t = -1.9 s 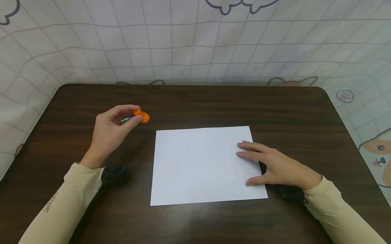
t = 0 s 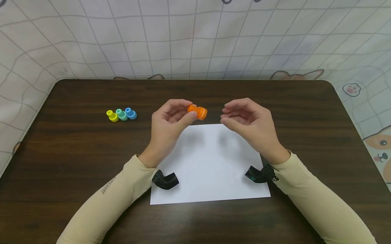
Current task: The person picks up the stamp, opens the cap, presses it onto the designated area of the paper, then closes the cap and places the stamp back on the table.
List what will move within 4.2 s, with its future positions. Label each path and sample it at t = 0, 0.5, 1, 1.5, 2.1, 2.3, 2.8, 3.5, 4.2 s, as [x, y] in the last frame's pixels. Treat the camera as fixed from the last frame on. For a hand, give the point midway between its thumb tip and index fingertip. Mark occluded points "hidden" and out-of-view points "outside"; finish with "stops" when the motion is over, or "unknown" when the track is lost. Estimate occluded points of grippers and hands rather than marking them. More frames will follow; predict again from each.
orange stamp: [197, 112] [204, 122] [207, 124] [207, 124] [206, 123] [207, 123] [203, 119] [208, 114] [214, 114]
orange stamp cap: [204, 114] [212, 123] [214, 126] [214, 125] [215, 125] [216, 124] [222, 118] [245, 112] [265, 118]
left hand: [193, 110] [200, 120] [203, 123] [203, 123] [203, 122] [202, 122] [199, 118] [205, 114] [213, 114]
right hand: [223, 116] [214, 124] [212, 128] [212, 127] [213, 127] [213, 127] [220, 121] [241, 115] [261, 120]

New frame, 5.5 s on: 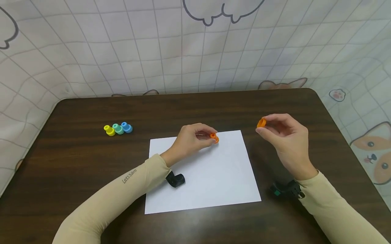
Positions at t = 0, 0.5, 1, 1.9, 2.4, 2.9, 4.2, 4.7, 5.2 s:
orange stamp: [214, 138] [214, 140] [214, 141] [213, 142] [214, 140] [212, 136] [193, 120] [189, 122] [190, 125]
orange stamp cap: [261, 123] [263, 123] [263, 124] [265, 124] [265, 123] [264, 122] [223, 119] [203, 123] [200, 127]
left hand: [214, 137] [214, 139] [214, 141] [213, 142] [214, 141] [213, 136] [191, 120] [185, 122] [187, 125]
right hand: [258, 126] [259, 125] [259, 126] [260, 126] [262, 125] [260, 124] [220, 122] [202, 126] [198, 131]

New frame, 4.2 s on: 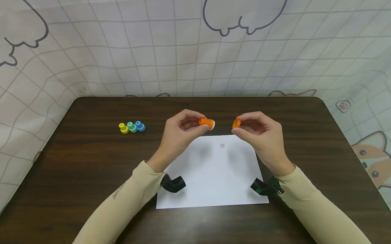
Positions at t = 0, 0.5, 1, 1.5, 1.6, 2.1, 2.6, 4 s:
orange stamp: [207, 123] [203, 125] [205, 128] [205, 130] [205, 130] [205, 131] [205, 132] [227, 139]
orange stamp cap: [236, 124] [217, 126] [214, 130] [213, 132] [213, 132] [213, 133] [213, 134] [233, 141]
left hand: [205, 123] [200, 124] [201, 128] [203, 130] [203, 130] [203, 131] [203, 132] [209, 139]
right hand: [233, 126] [216, 129] [212, 133] [211, 135] [211, 135] [210, 136] [210, 136] [222, 141]

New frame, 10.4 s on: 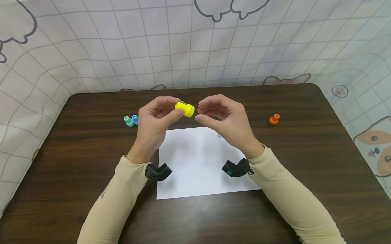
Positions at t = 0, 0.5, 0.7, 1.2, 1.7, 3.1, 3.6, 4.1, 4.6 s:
yellow stamp: [184, 108] [189, 111] [190, 111] [190, 112] [190, 112] [192, 114] [199, 118] [206, 126] [208, 131]
yellow stamp cap: [191, 111] [197, 113] [197, 113] [197, 114] [198, 114] [240, 112] [259, 114] [274, 116] [287, 116]
left hand: [181, 107] [187, 110] [187, 111] [188, 111] [189, 111] [192, 114] [198, 118] [207, 127] [209, 132]
right hand: [199, 113] [197, 116] [197, 116] [197, 116] [197, 117] [238, 114] [256, 116] [271, 118] [284, 117]

